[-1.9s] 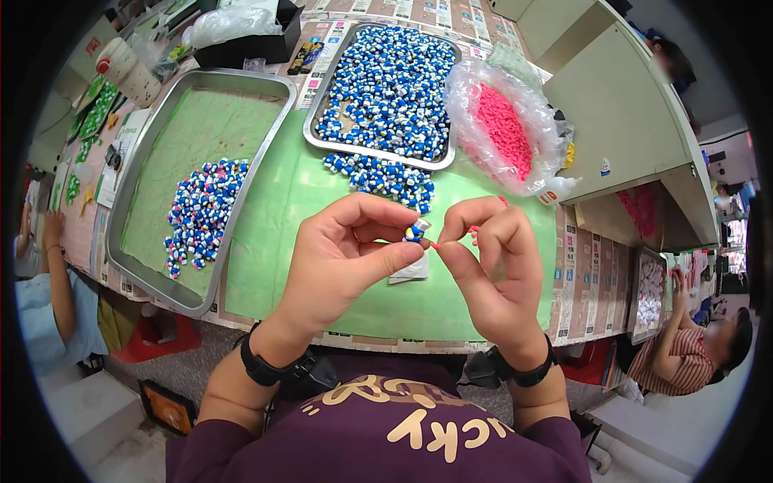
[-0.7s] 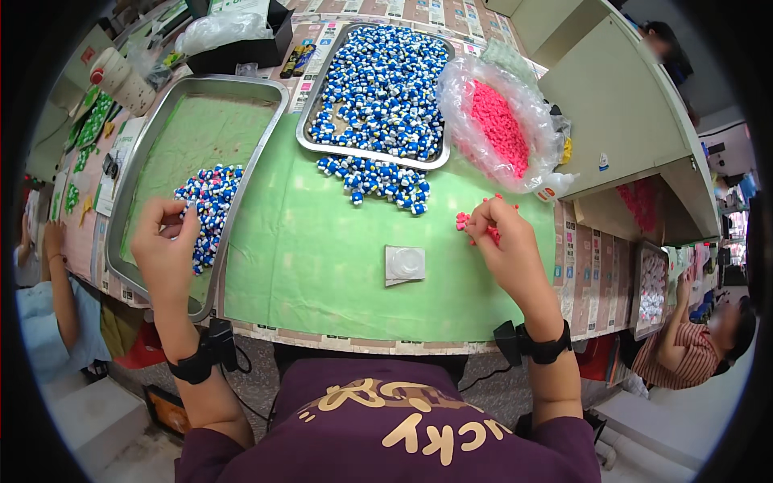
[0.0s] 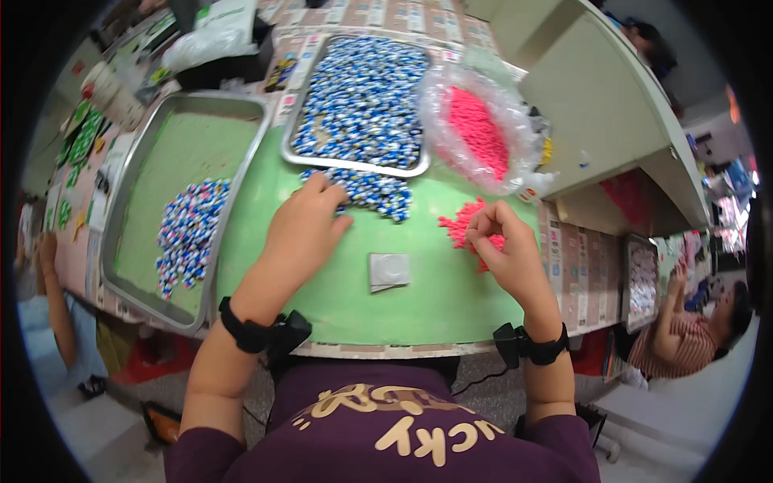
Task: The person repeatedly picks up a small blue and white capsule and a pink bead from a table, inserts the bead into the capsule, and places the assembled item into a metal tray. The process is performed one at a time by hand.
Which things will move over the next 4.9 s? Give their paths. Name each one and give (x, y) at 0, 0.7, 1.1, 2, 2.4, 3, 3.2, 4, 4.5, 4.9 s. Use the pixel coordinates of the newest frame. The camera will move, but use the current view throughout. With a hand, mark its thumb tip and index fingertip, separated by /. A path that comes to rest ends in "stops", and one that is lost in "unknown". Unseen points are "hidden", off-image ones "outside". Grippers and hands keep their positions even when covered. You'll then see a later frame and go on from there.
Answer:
blue and white capsule: hidden (296, 215) (333, 241) hidden hidden hidden hidden (329, 246) (386, 250) (385, 260)
small pink bead: hidden hidden hidden (417, 263) (410, 281) (409, 271) (410, 269) (417, 262) (391, 255) (392, 261)
left hand: (342, 221)/(339, 203) (297, 224)/(304, 207) (334, 252)/(335, 232) (386, 268)/(401, 261) (402, 288)/(404, 285) (360, 255)/(370, 238) (327, 244)/(340, 230) (337, 249)/(350, 209) (388, 270)/(386, 238) (390, 275)/(383, 254)
right hand: (476, 232)/(482, 229) (602, 222)/(608, 212) (463, 231)/(462, 227) (426, 267)/(437, 258) (414, 288)/(442, 268) (423, 272)/(428, 269) (422, 270)/(421, 270) (424, 261)/(453, 259) (402, 257)/(433, 265) (397, 262)/(436, 259)

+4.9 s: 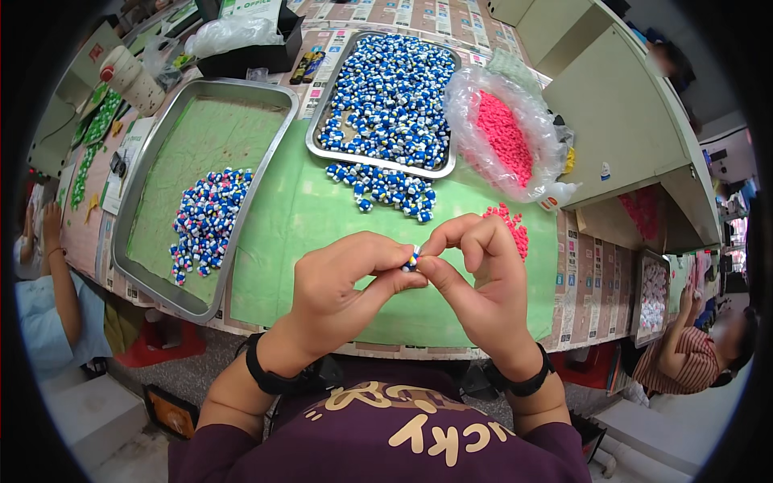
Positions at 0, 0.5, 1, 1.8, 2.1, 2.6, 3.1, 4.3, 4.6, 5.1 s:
blue and white capsule: (412, 261) (271, 209) (160, 200) stops
blue and white capsule: hidden hidden hidden hidden hidden hidden (375, 245) (413, 242) (410, 261) (186, 204)
small pink bead: hidden hidden hidden hidden (437, 272) (433, 274) hidden (419, 247) hidden hidden
left hand: (413, 276)/(409, 255) (271, 219)/(265, 204) (251, 193)/(245, 173) (367, 227)/(373, 215) (419, 276)/(428, 267) (424, 282)/(426, 272) (381, 257)/(388, 232) (414, 262)/(408, 235) (391, 261)/(392, 253) (190, 206)/(183, 200)
right hand: (422, 263)/(462, 263) (494, 213)/(507, 213) (474, 222)/(475, 222) (458, 258)/(469, 249) (446, 281)/(457, 274) (442, 280)/(466, 274) (444, 269)/(447, 268) (426, 250)/(460, 252) (438, 244)/(477, 236) (475, 217)/(476, 215)

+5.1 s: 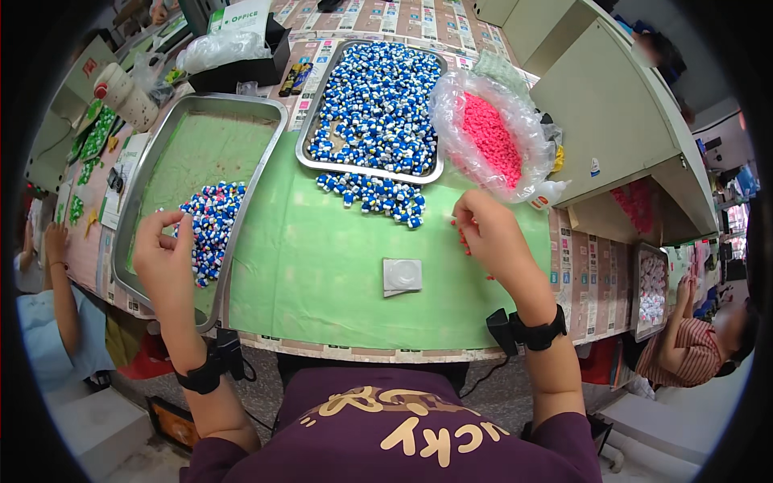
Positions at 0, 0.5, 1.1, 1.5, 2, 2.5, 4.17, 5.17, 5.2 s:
blue and white capsule: hidden hidden hidden hidden hidden (346, 248) (170, 222) hidden hidden
small pink bead: hidden hidden (443, 251) (425, 269) (428, 274) hidden hidden hidden hidden
left hand: (185, 221)/(179, 215) (353, 207)/(351, 192) (384, 247)/(399, 239) (419, 268)/(425, 271) (387, 269)/(399, 261) (348, 259)/(354, 237) (174, 225)/(166, 219) (323, 197)/(317, 184) (322, 197)/(317, 186)
right hand: (465, 220)/(465, 218) (459, 225)/(455, 221) (447, 250)/(458, 249) (434, 273)/(446, 273) (447, 277)/(446, 278) (433, 271)/(425, 273) (475, 211)/(477, 207) (451, 244)/(458, 230) (451, 246)/(457, 232)

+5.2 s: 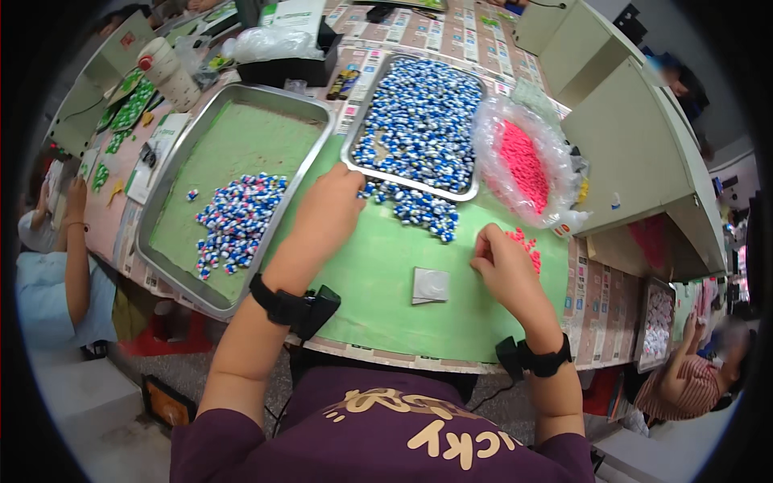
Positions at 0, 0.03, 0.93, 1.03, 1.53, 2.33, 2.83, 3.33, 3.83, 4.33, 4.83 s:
blue and white capsule: hidden hidden (384, 243) (392, 251) (385, 252) hidden hidden hidden (392, 252) (438, 250) (444, 255)
small pink bead: hidden hidden hidden hidden hidden (461, 265) (451, 287) (449, 288) (454, 276) (460, 263) (450, 259)
left hand: (361, 202)/(357, 189) (360, 202)/(356, 191) (382, 254)/(393, 239) (387, 259)/(399, 243) (380, 260)/(390, 243) (431, 280)/(443, 277) (439, 295)/(446, 283) (420, 286)/(433, 274) (388, 262)/(399, 242) (427, 262)/(429, 240) (437, 274)/(435, 251)
right hand: (477, 261)/(485, 249) (477, 263)/(484, 251) (478, 272)/(481, 268) (479, 272)/(482, 269) (506, 235)/(508, 231) (475, 270)/(482, 265) (459, 292)/(485, 284) (463, 291)/(470, 285) (454, 286)/(452, 280) (467, 268)/(490, 263) (457, 264)/(478, 262)

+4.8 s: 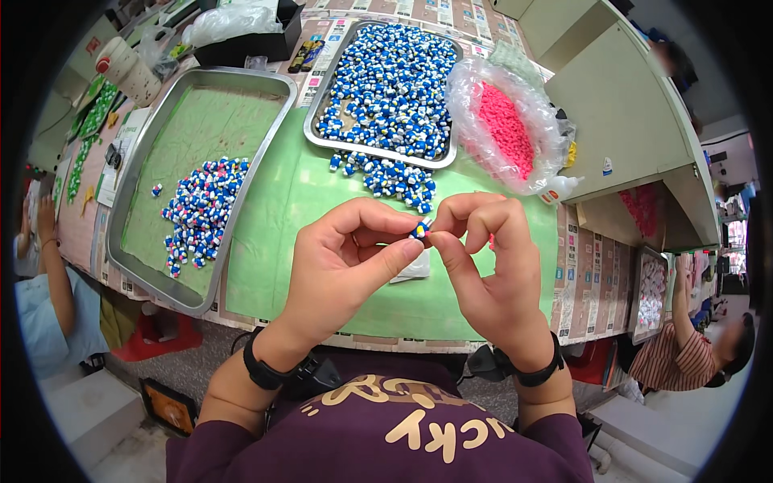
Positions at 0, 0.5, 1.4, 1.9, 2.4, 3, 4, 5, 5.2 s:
blue and white capsule: (420, 229) (252, 192) hidden hidden hidden hidden hidden hidden hidden
blue and white capsule: hidden hidden hidden (377, 195) hidden hidden (409, 219) (220, 188) (165, 192)
small pink bead: hidden hidden hidden hidden (436, 270) (427, 261) (435, 251) hidden hidden
left hand: (413, 252)/(410, 226) (253, 203)/(240, 193) (380, 192)/(381, 177) (373, 203)/(374, 194) (428, 265)/(436, 262) (416, 265)/(423, 259) (401, 239)/(398, 207) (221, 196)/(213, 188) (172, 197)/(164, 189)
right hand: (436, 239)/(460, 236) (511, 190)/(525, 189) (475, 210)/(483, 204) (456, 232)/(462, 228) (441, 269)/(467, 274) (437, 270)/(454, 279) (443, 251)/(470, 259) (486, 223)/(496, 221) (475, 238)/(476, 235)

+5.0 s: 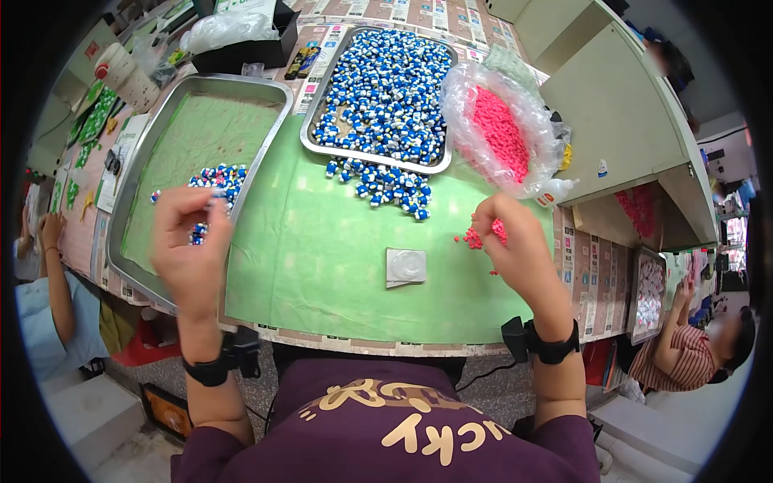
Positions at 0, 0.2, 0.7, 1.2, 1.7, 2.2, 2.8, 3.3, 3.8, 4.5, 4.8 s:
blue and white capsule: (216, 197) (163, 201) hidden hidden hidden hidden hidden hidden hidden hidden hidden
blue and white capsule: hidden hidden hidden (355, 190) hidden hidden (358, 226) (358, 223) (407, 227) (294, 206) (162, 206)
small pink bead: hidden hidden hidden hidden hidden (434, 253) hidden hidden (418, 236) hidden hidden
left hand: (218, 205)/(209, 197) (169, 205)/(162, 198) (363, 206)/(360, 191) (352, 199)/(358, 191) (429, 259)/(447, 251) (425, 258)/(435, 249) (361, 234)/(371, 218) (355, 238)/(364, 210) (401, 249)/(398, 215) (295, 213)/(288, 202) (167, 208)/(159, 195)
right hand: (479, 227)/(488, 225) (469, 241)/(470, 239) (459, 242)/(458, 239) (462, 238)/(460, 232) (445, 265)/(458, 266) (444, 263)/(455, 263) (441, 259)/(436, 258) (445, 261)/(437, 259) (431, 240)/(445, 238) (498, 203)/(521, 202) (489, 209)/(493, 206)

